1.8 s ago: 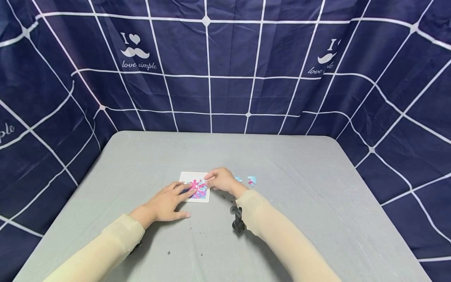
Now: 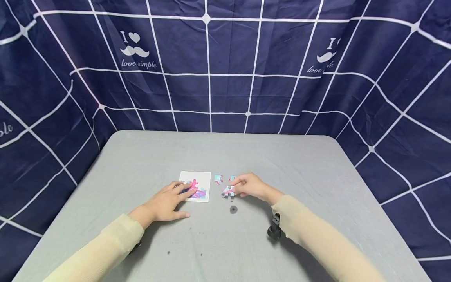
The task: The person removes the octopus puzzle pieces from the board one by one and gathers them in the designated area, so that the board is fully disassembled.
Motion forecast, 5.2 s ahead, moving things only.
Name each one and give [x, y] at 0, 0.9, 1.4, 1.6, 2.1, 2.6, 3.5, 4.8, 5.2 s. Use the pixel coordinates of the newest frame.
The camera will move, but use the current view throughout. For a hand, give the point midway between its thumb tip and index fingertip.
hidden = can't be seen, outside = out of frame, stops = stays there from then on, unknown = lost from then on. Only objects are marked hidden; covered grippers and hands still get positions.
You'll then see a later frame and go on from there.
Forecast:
light blue and pink edge puzzle piece: [229, 191] [249, 194] stops
right hand: [238, 190] [258, 194] [261, 193] [262, 192] [263, 191] [259, 188] [233, 186] [206, 180] [203, 182]

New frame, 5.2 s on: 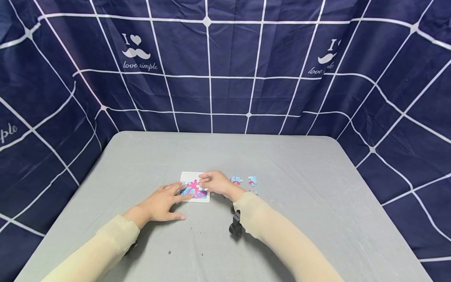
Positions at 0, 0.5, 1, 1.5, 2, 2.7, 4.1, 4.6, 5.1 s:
bright pink center puzzle piece: [195, 186] [195, 186] [194, 185] [194, 185] [194, 185] [202, 182] [229, 189] [233, 190] [236, 193]
right hand: [205, 183] [204, 181] [203, 182] [203, 183] [203, 183] [210, 179] [237, 187] [242, 189] [244, 191]

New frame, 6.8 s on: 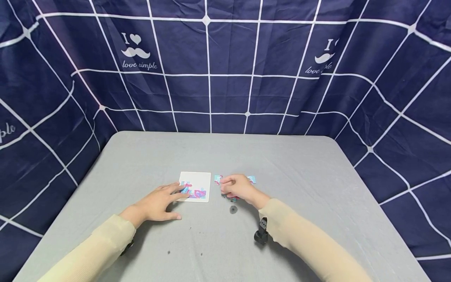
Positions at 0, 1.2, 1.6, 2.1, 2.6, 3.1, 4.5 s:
blue puzzle piece with pink stripe: [186, 185] [186, 185] [186, 185] [186, 185] [185, 184] [186, 184] [196, 180]
right hand: [227, 187] [202, 181] [198, 182] [196, 182] [196, 182] [194, 184] [205, 179]

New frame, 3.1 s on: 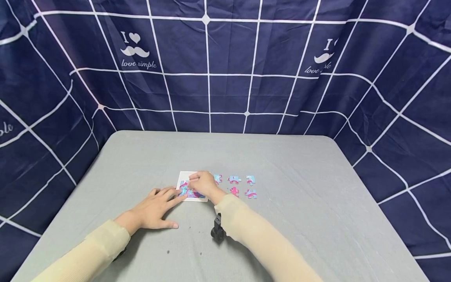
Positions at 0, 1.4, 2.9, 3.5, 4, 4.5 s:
blue puzzle piece with pink stripe: [185, 184] [196, 180] [218, 191] [219, 193] [217, 198] [217, 198]
right hand: [194, 183] [205, 179] [226, 190] [227, 192] [226, 187] [216, 186]

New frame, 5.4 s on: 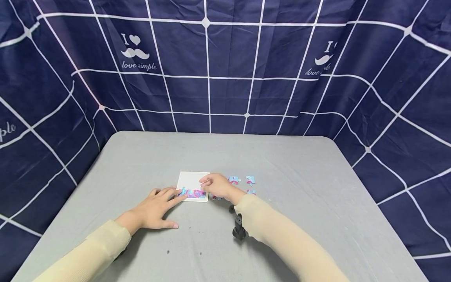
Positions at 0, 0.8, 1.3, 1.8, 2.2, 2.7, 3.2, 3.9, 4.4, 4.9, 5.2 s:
purple and blue corner puzzle piece: [200, 193] [200, 194] [198, 196] [198, 195] [200, 195] [209, 192] [219, 192] [233, 198] [242, 205] [250, 210] [252, 213]
right hand: [206, 188] [207, 190] [207, 194] [207, 193] [208, 192] [215, 188] [227, 188] [242, 196] [251, 202] [258, 207] [260, 209]

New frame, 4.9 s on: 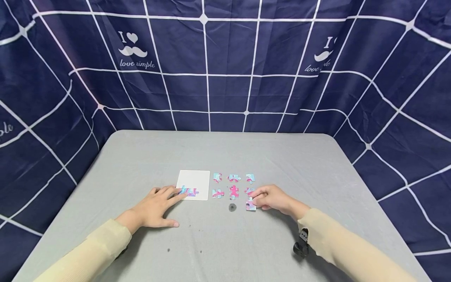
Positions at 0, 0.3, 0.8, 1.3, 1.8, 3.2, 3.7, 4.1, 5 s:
right hand: [259, 202] [260, 205] [261, 205] [258, 198] [242, 192] [204, 186] [202, 188] [200, 187] [199, 192]

